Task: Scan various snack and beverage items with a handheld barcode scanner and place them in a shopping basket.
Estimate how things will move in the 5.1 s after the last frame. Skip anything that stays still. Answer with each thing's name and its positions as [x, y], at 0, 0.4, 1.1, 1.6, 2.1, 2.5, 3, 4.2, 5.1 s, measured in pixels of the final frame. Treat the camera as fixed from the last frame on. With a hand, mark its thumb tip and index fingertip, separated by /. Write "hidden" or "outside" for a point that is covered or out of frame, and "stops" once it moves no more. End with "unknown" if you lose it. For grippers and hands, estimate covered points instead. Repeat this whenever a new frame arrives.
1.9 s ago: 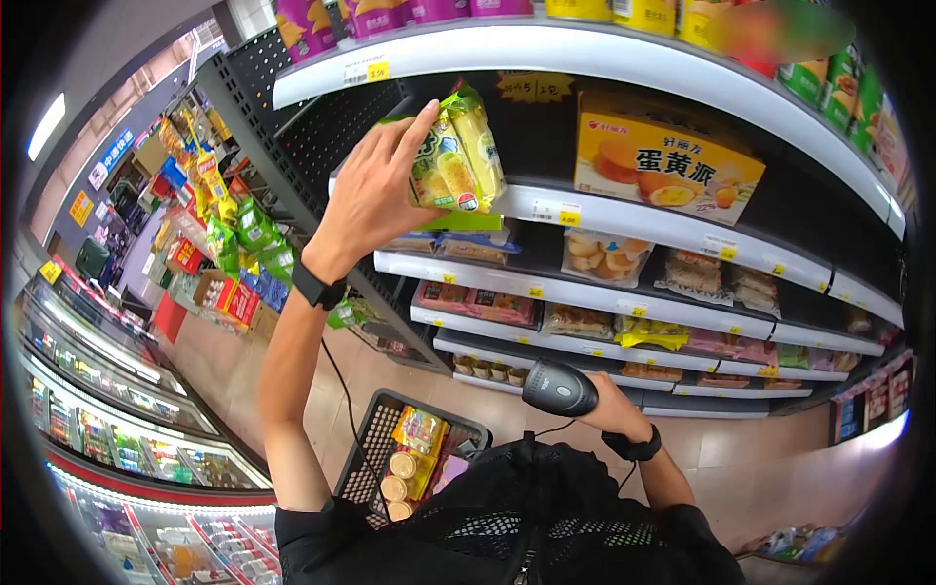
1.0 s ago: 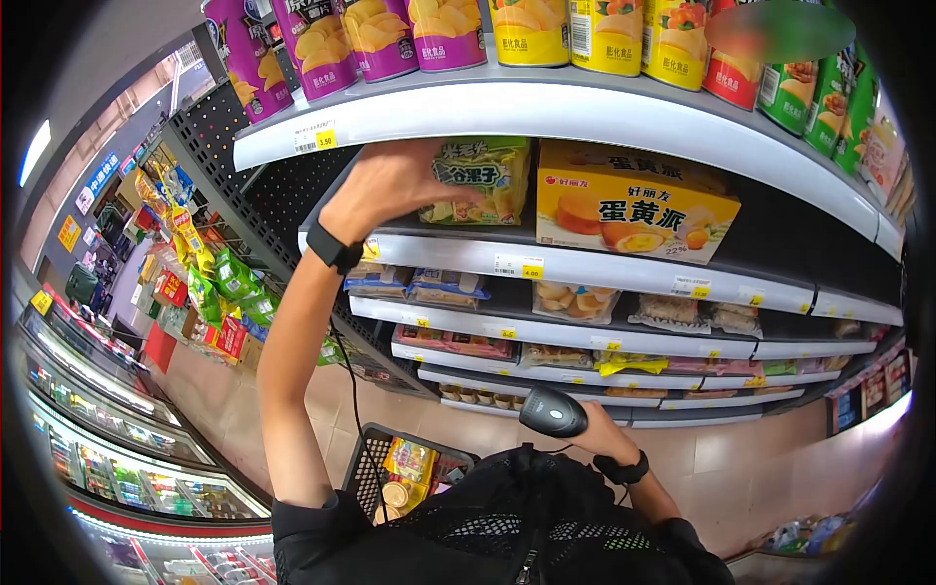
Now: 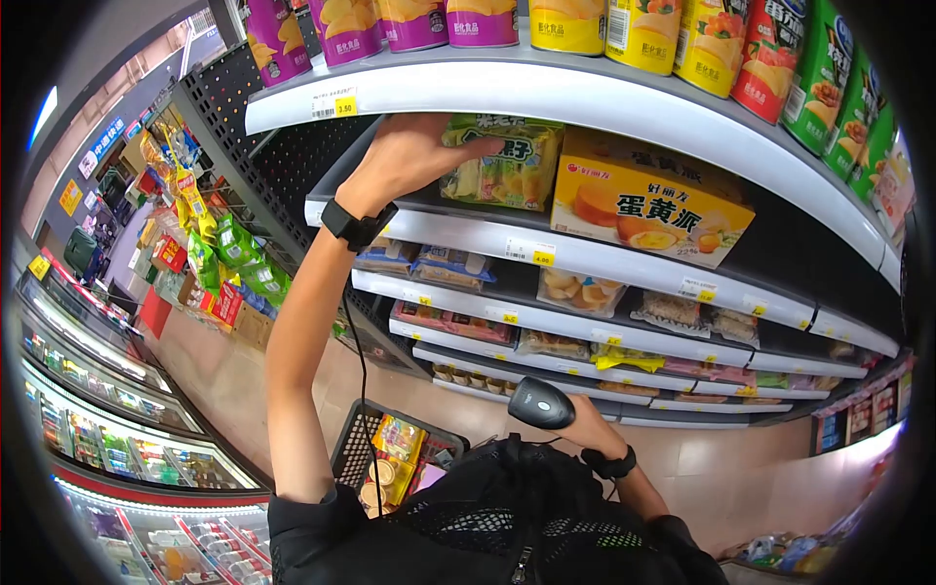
yellow-orange snack bag: [398, 437] [398, 437] [389, 430] [395, 436] [393, 437] [389, 431] [360, 448] [350, 159] [389, 160]
black handheld barcode scanner: [541, 404] [535, 412] [493, 468] [501, 473] [496, 469] [471, 465] [425, 430] [558, 400] [560, 378]
left hand: [497, 150]/[472, 97] [448, 218]/[447, 166] [411, 433]/[391, 415] [415, 441]/[389, 421] [414, 438]/[389, 419] [405, 435]/[372, 411] [330, 468]/[339, 436] [352, 191]/[377, 132] [416, 136]/[389, 105]
right hand: [540, 425]/[540, 403] [536, 435]/[531, 409] [497, 484]/[494, 471] [501, 481]/[503, 474] [498, 477]/[497, 467] [475, 481]/[473, 466] [418, 457]/[416, 439] [542, 431]/[543, 410] [548, 404]/[547, 386]

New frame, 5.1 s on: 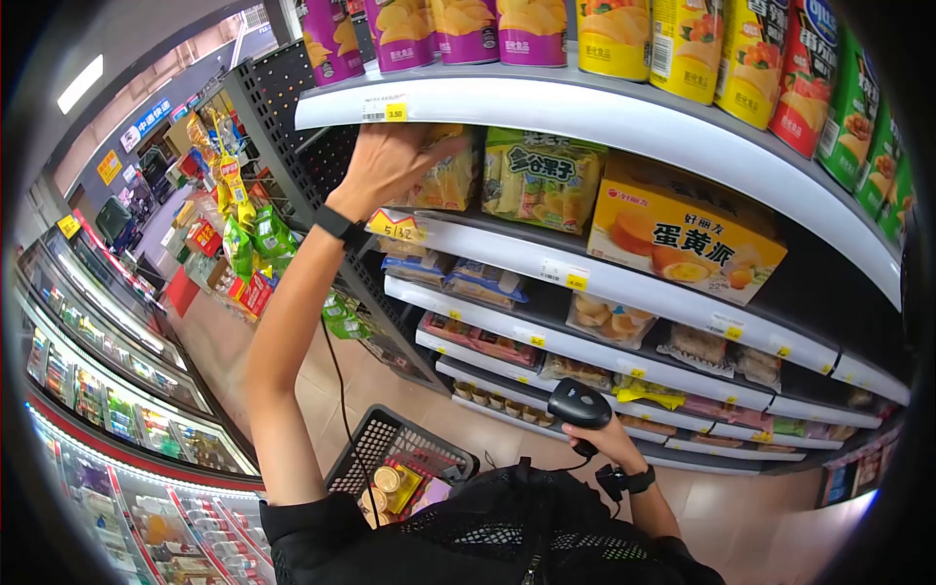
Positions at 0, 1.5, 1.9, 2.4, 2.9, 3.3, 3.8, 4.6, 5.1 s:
black handheld barcode scanner: [579, 405] [546, 436] [516, 474] [535, 489] [573, 503] [557, 509] [575, 499] [628, 509] [678, 507]
dark plastic shopping basket: [398, 468] [398, 468] [394, 488] [395, 493] [396, 493] [396, 493] [396, 493] [468, 531] [480, 535]
left hand: [461, 148]/[437, 115] [397, 307]/[385, 279] [447, 526]/[429, 512] [436, 529]/[428, 525] [427, 525]/[423, 524] [430, 523]/[424, 520] [432, 525]/[428, 519] [514, 565]/[513, 554] [526, 563]/[523, 556]
right hand: [565, 429]/[566, 411] [540, 459]/[544, 447] [510, 494]/[511, 486] [534, 511]/[536, 504] [570, 526]/[569, 517] [556, 531]/[556, 520] [573, 518]/[578, 513] [629, 530]/[627, 520] [674, 525]/[673, 514]

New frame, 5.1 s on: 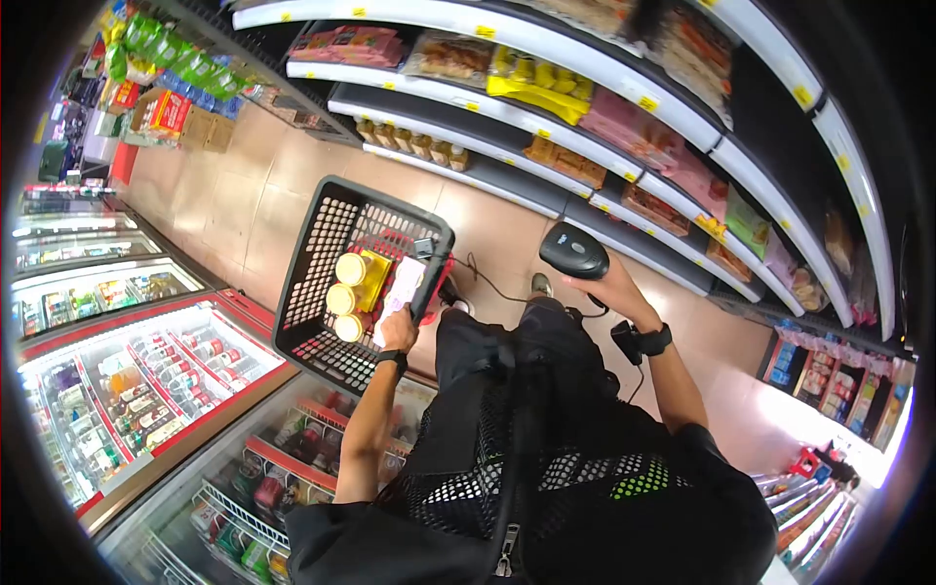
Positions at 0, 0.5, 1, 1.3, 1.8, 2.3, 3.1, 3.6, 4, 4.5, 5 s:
black handheld barcode scanner: [573, 252] [660, 261] [659, 292] [661, 307] [710, 307] [747, 316] [807, 351] [841, 394] [848, 404] [846, 409] [779, 355]
dark plastic shopping basket: [363, 284] [392, 286] [450, 310] [461, 317] [470, 320] [492, 322] stops
left hand: [411, 321]/[408, 311] [429, 307]/[412, 308] [490, 348]/[485, 330] [511, 354]/[506, 337] [509, 349]/[503, 334] [523, 345]/[515, 338] [599, 325]/[596, 317] [572, 324]/[565, 322] [581, 326]/[575, 321] [594, 330]/[585, 331] [671, 370]/[660, 368]
right hand: [566, 279]/[568, 262] [660, 295]/[653, 260] [658, 323]/[652, 297] [658, 337]/[654, 312] [708, 336]/[701, 314] [744, 337]/[739, 322] [790, 361]/[791, 354] [831, 395]/[831, 396] [841, 408]/[840, 411] [840, 415]/[843, 414] [773, 368]/[774, 365]

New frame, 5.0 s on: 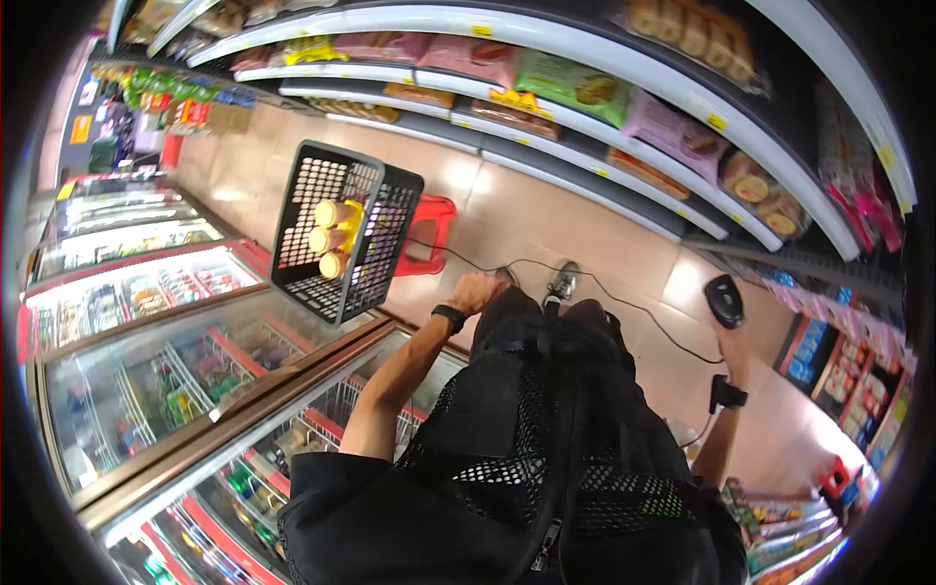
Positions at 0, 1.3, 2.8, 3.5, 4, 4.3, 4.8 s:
black handheld barcode scanner: [724, 301] [409, 222] [363, 195] [507, 250] [585, 268] [587, 271] [593, 271]
yellow milk tea cup: [331, 214] [339, 218] [239, 99] hidden hidden hidden hidden
left hand: [505, 286]/[496, 284] [341, 220]/[323, 202] [196, 171]/[142, 144] unknown
right hand: [710, 320]/[717, 317] [401, 241]/[418, 209] [353, 222]/[364, 200] [486, 278]/[505, 255] [564, 295]/[581, 271] [567, 302]/[583, 277] [573, 300]/[590, 275]

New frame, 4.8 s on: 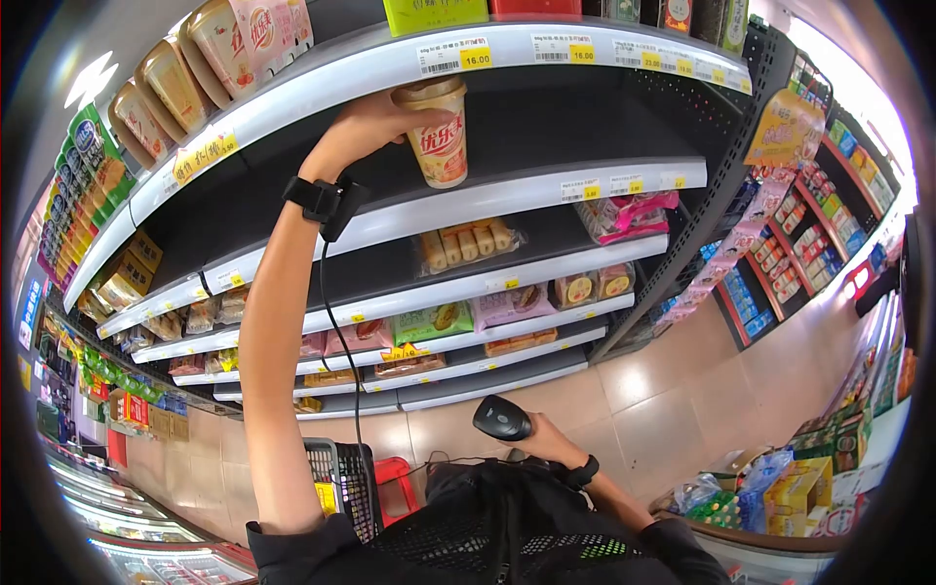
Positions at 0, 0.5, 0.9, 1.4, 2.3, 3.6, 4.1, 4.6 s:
black handheld barcode scanner: [502, 418] [498, 420] [469, 426] [365, 448] [361, 472] [317, 450] [435, 429] [491, 426]
pink milk tea cup: [322, 537] [322, 537] [322, 537] [322, 537] [328, 544] [281, 461] [234, 301] [335, 162]
left hand: [451, 118]/[431, 82] [440, 126]/[419, 83] [296, 331]/[284, 289] [312, 536]/[292, 529] [338, 557]/[320, 541] [287, 484]/[252, 461] [242, 350]/[173, 274] [345, 186]/[332, 114]
right hand: [502, 441]/[504, 423] [498, 444]/[501, 428] [471, 448]/[473, 435] [368, 465]/[369, 451] [361, 485]/[365, 469] [319, 472]/[326, 460] [433, 455]/[435, 438] [492, 451]/[491, 432]

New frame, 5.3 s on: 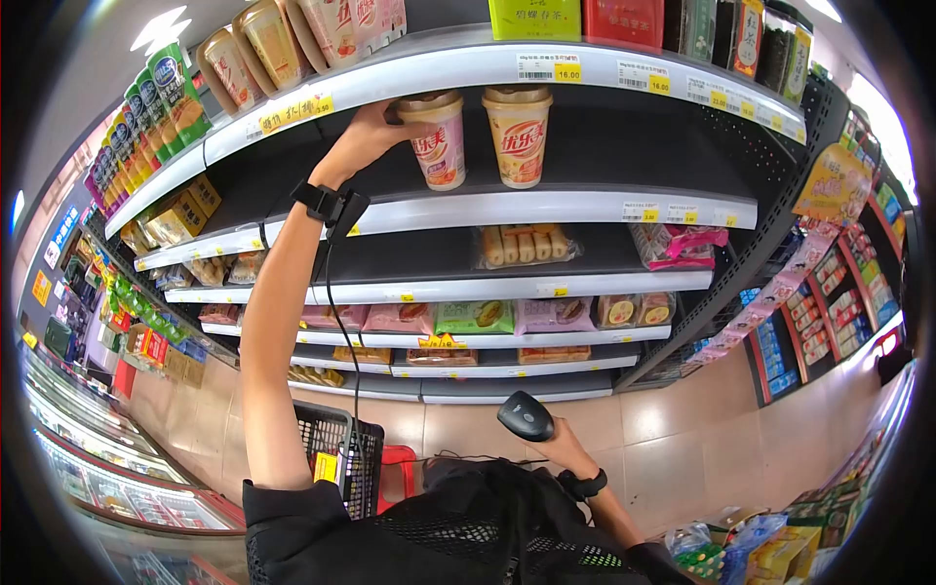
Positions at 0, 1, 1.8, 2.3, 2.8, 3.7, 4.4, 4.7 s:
black handheld barcode scanner: [525, 417] [514, 416] [382, 434] [350, 442] [275, 434] [408, 390] [467, 382] [471, 375]
yellow milk tea cup: [320, 504] [320, 504] [320, 504] [331, 518] [274, 468] [298, 213] [365, 149] [365, 153]
left hand: [431, 131]/[427, 92] [434, 131]/[420, 90] [303, 498]/[288, 488] [329, 509]/[307, 507] [269, 486]/[242, 467] [273, 257]/[248, 214] [345, 132]/[336, 108] [347, 131]/[345, 116]
right hand: [520, 441]/[525, 427] [510, 440]/[515, 426] [384, 449]/[388, 438] [352, 458]/[354, 445] [276, 449]/[282, 439] [398, 412]/[408, 393] [458, 401]/[465, 395] [463, 397]/[471, 389]

